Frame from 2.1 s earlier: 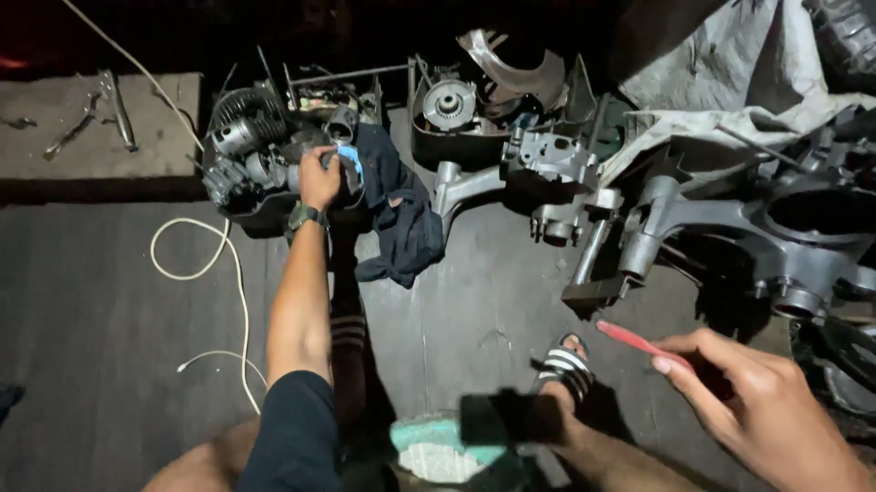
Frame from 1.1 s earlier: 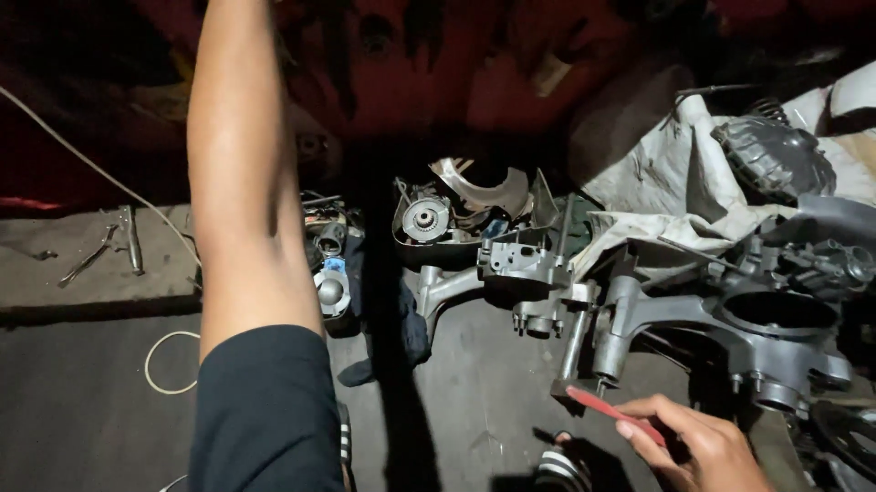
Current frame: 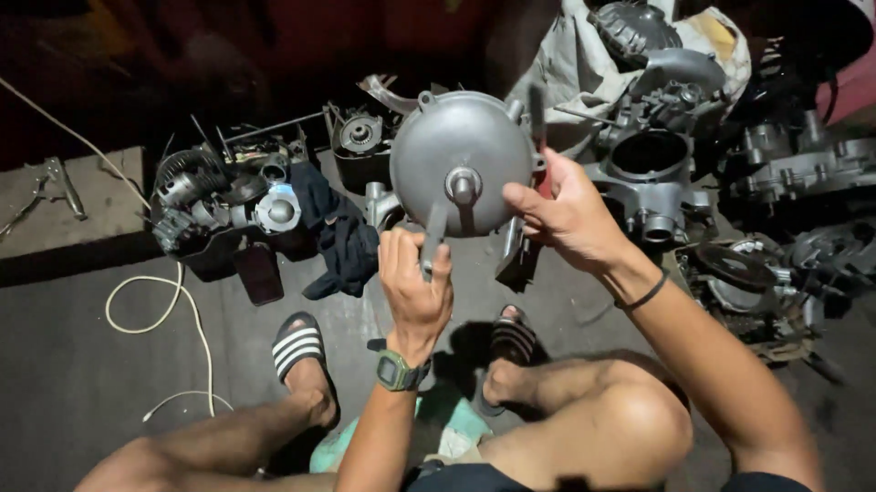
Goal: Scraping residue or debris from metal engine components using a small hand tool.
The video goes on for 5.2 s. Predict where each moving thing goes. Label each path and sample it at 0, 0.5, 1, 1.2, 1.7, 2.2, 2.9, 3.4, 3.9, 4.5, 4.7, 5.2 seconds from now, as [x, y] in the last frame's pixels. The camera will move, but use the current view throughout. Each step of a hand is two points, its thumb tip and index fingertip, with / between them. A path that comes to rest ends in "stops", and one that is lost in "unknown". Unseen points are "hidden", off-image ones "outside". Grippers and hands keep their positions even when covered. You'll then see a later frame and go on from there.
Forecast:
red-handled small brush: [542, 164] [534, 198] [505, 208] [501, 213] [503, 222] [498, 225] [535, 190] [525, 190] [483, 197] [506, 218] [489, 261] [487, 258]
domed silver engine cover with lever: [461, 164] [466, 223] [456, 218] [456, 214] [461, 218] [460, 220] [473, 239] [476, 238] [468, 266] [460, 259] [464, 260] [458, 264]
left hand: [444, 249]/[430, 253] [371, 237]/[433, 211] [431, 226]/[445, 225] [436, 228]/[450, 221] [434, 232]/[448, 220] [437, 236]/[450, 221] [416, 255]/[454, 237] [412, 238]/[463, 224] [400, 253]/[453, 230] [401, 247]/[456, 209] stops
right hand: [497, 188]/[499, 164] [503, 233]/[495, 219] [481, 235]/[482, 203] [489, 232]/[486, 218] [489, 230]/[476, 215] [482, 243]/[468, 213] [545, 184]/[537, 196] [507, 205]/[504, 176] [483, 219]/[479, 194] [486, 231]/[532, 203] [475, 277]/[516, 241] [468, 275]/[514, 243]

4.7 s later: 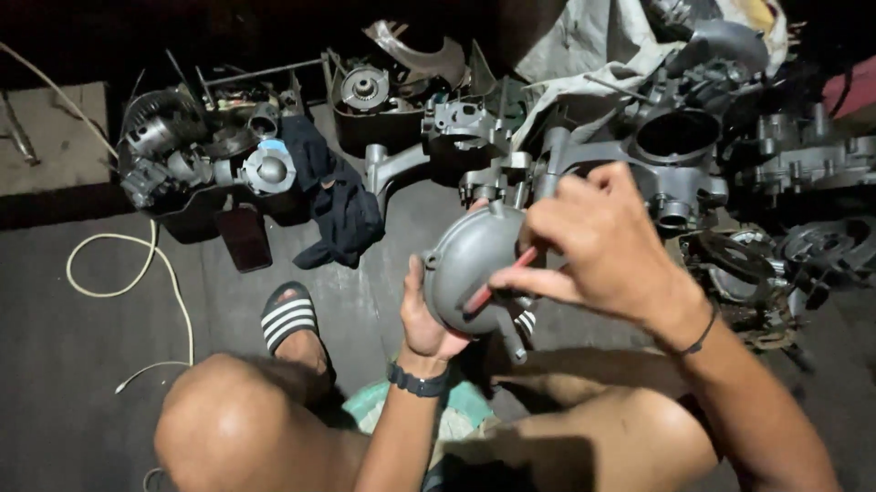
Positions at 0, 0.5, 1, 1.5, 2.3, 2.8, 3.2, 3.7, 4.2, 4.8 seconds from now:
red-handled small brush: [512, 272] [513, 273] [527, 256] [539, 226] [544, 238] [541, 243] [515, 275] [506, 269] [496, 273] [517, 243]
domed silver engine cover with lever: [480, 268] [474, 274] [479, 270] [480, 270] [500, 282] [491, 278] [475, 270] [465, 269] [458, 269] [466, 272]
left hand: [410, 250]/[475, 199] [406, 254]/[476, 202] [403, 258]/[472, 205] [412, 261]/[475, 205] [460, 299]/[510, 228] [437, 282]/[494, 214] [404, 266]/[474, 204] [389, 263]/[459, 203] [377, 257]/[445, 203] [386, 261]/[453, 202]
right hand: [495, 291]/[544, 251] [490, 291]/[545, 256] [502, 292]/[552, 238] [528, 236]/[573, 211] [523, 245]/[579, 233] [538, 246]/[568, 230] [517, 285]/[534, 253] [504, 280]/[541, 255] [499, 282]/[537, 261] [518, 251]/[545, 241]

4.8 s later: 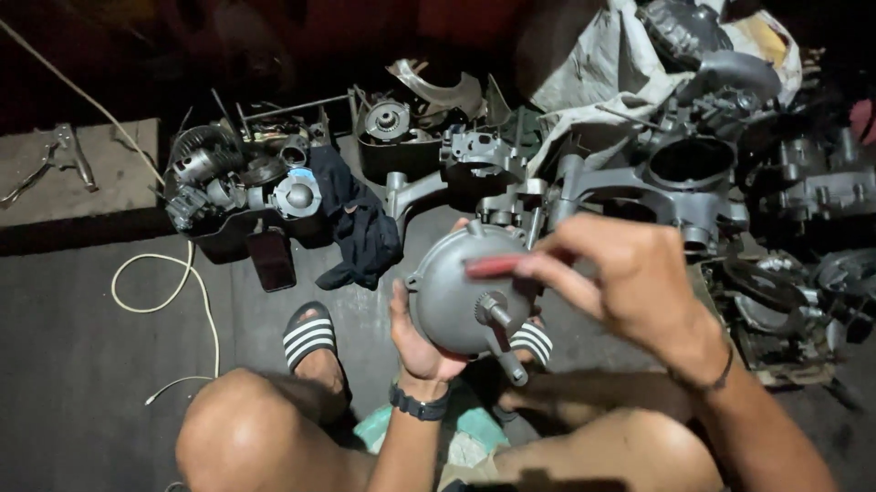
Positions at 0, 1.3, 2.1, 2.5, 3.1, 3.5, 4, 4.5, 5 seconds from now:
red-handled small brush: [520, 262] [517, 279] [528, 282] [516, 309] [515, 303] [535, 260] [518, 261] [495, 289] [487, 299]
domed silver engine cover with lever: [474, 290] [457, 285] [440, 278] [438, 275] [436, 278] [439, 281] [454, 287] [459, 287] [468, 291]
left hand: [397, 278]/[462, 224] [380, 270]/[439, 225] [359, 273]/[430, 234] [354, 277]/[427, 236] [357, 279]/[429, 237] [356, 278]/[427, 243] [376, 281]/[443, 241] [386, 278]/[454, 239] [397, 272]/[465, 227]
right hand: [521, 270]/[547, 261] [525, 287]/[537, 279] [533, 288]/[535, 282] [523, 314]/[516, 308] [525, 309]/[529, 306] [546, 271]/[548, 260] [530, 269]/[540, 251] [503, 295]/[512, 288] [502, 298]/[510, 289]

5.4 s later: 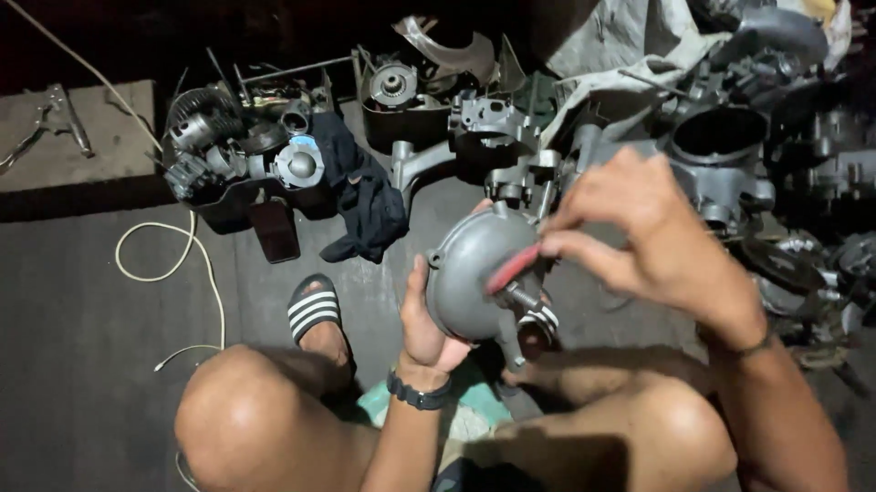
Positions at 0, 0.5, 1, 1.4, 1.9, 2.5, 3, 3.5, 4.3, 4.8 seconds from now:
red-handled small brush: [531, 256] [534, 260] [541, 255] [515, 289] [519, 284] [527, 261] [549, 249] [486, 294] [500, 297] [532, 266]
domed silver engine cover with lever: [485, 272] [485, 276] [489, 278] [493, 283] [491, 282] [490, 278] [449, 253] [450, 250] [439, 248] [455, 257]
left hand: [420, 251]/[486, 208] [419, 256]/[488, 206] [420, 254]/[492, 211] [426, 253]/[500, 213] [424, 254]/[496, 213] [427, 247]/[495, 214] [386, 248]/[411, 206] [390, 255]/[414, 211] [379, 252]/[392, 210] [386, 262]/[425, 194]
right hand: [542, 253]/[553, 241] [540, 262]/[561, 238] [540, 261]/[573, 232] [507, 307]/[539, 267] [516, 297]/[554, 256] [520, 277]/[553, 240] [557, 254]/[574, 245] [499, 307]/[496, 290] [517, 304]/[526, 297] [536, 276]/[552, 260]

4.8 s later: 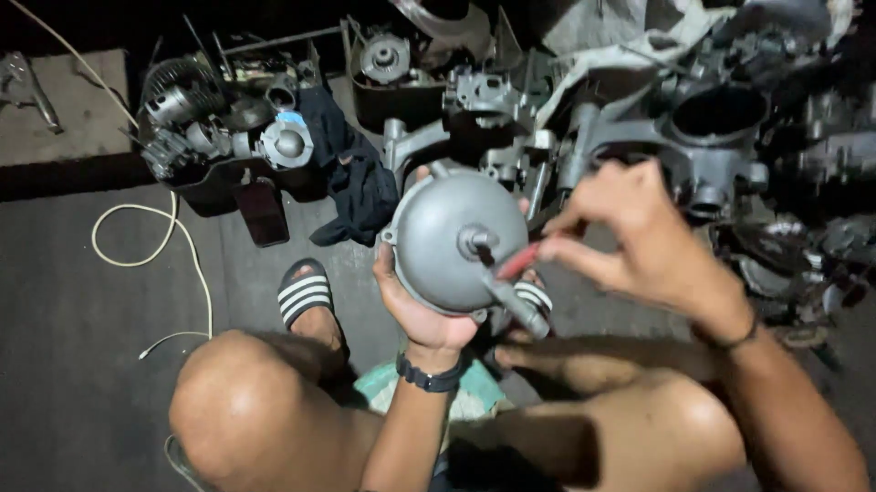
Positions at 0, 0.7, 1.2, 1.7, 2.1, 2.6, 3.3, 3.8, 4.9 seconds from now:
red-handled small brush: [538, 250] [560, 239] [566, 234] [570, 223] [551, 241] [534, 271] [553, 250] [562, 229] [556, 228]
domed silver engine cover with lever: [458, 241] [455, 240] [469, 254] [483, 258] [499, 264] [509, 266] stops
left hand: [387, 245]/[427, 174] [377, 240]/[423, 170] [386, 247]/[441, 184] [410, 248]/[471, 183] [435, 260]/[494, 194] [468, 269]/[522, 196] [473, 272]/[523, 192] [464, 261]/[524, 194] [470, 261]/[523, 195]
right hand: [542, 260]/[559, 244] [560, 246]/[592, 225] [566, 242]/[601, 215] [571, 232]/[604, 205] [547, 246]/[587, 227] [526, 301]/[570, 254] [557, 230]/[599, 237] [576, 181]/[617, 201] [570, 173]/[612, 203]

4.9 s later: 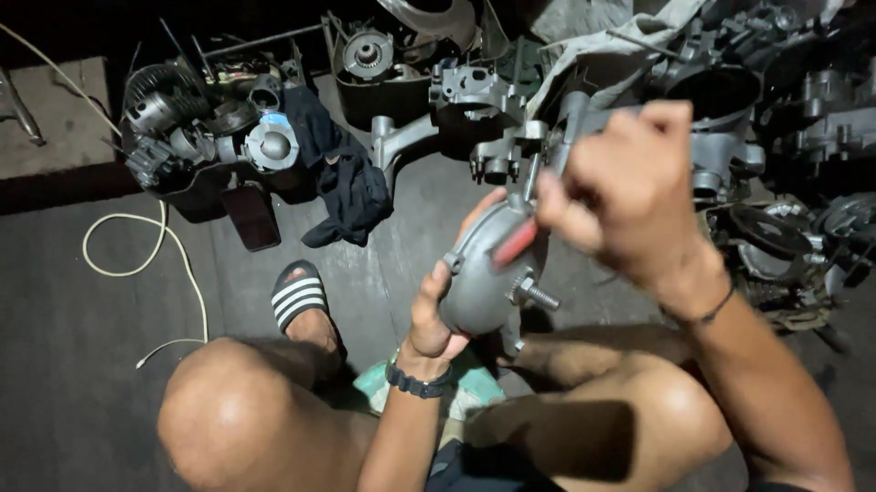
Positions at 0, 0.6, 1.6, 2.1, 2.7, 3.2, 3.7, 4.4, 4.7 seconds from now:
red-handled small brush: [534, 225] [516, 265] [515, 264] [507, 258] [486, 320] [470, 308] [461, 304] [490, 265] [500, 255]
domed silver engine cover with lever: [493, 267] [488, 270] [475, 281] [469, 277] [478, 285] [476, 281] [461, 275] stops
left hand: [443, 264]/[502, 192] [441, 262]/[503, 194] [400, 261]/[475, 200] [390, 259]/[466, 196] [407, 264]/[480, 208] [410, 256]/[486, 205] [393, 251]/[467, 199] [376, 254]/[454, 194] [379, 256]/[460, 193]
right hand: [546, 169]/[589, 198] [527, 200]/[570, 232] [528, 199]/[560, 229] [517, 190]/[562, 224] [470, 266]/[518, 267] [458, 245]/[511, 261] [454, 240]/[501, 258] [491, 194]/[548, 226] [517, 183]/[559, 224]

